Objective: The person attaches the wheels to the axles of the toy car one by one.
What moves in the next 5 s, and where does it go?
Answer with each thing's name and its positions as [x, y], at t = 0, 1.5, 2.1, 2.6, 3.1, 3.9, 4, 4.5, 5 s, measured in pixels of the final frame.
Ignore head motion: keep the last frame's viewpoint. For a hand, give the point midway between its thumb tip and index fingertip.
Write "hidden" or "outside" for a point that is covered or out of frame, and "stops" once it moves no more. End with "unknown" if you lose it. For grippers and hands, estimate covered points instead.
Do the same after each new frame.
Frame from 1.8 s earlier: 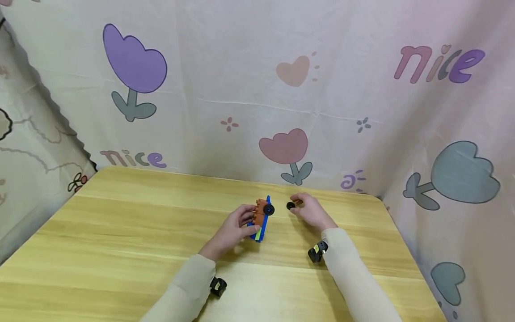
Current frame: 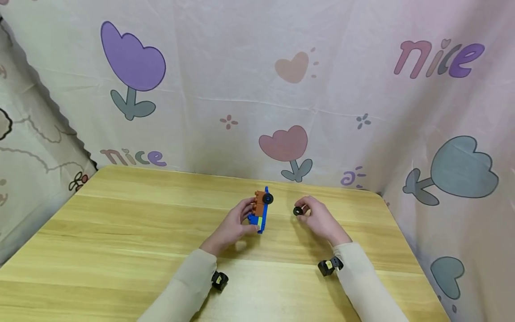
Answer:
black toy wheel: [298, 211] [289, 219] [281, 224] [274, 228] [270, 227] stops
right hand: [292, 213] [282, 222] [274, 228] [267, 232] [263, 231] [261, 231] [261, 231] [265, 228] [263, 228]

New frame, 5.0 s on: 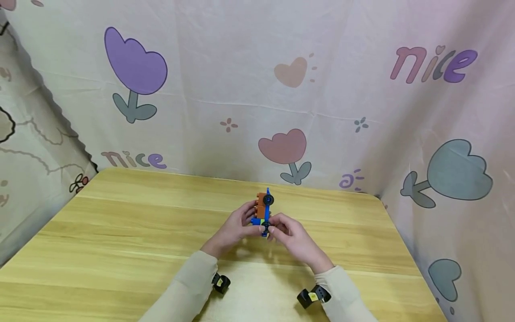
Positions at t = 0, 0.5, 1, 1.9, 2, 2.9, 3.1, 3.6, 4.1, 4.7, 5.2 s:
blue and orange toy car: [263, 212] [264, 213] [265, 213] [268, 215] [269, 216] [268, 223] [267, 223] [264, 226] [266, 225] [267, 219] [264, 211]
black toy wheel: [266, 228] [268, 229] [267, 228] [267, 231] [265, 232] [256, 235] [254, 234] [249, 233] [251, 232] [252, 226] [250, 218]
left hand: [257, 214] [258, 215] [256, 214] [258, 216] [258, 216] [258, 221] [257, 220] [256, 220] [251, 218] [245, 217] [243, 209]
right hand: [262, 229] [264, 230] [265, 229] [275, 217] [276, 215] [277, 216] [276, 220] [275, 228] [274, 226] [275, 222] [274, 214]

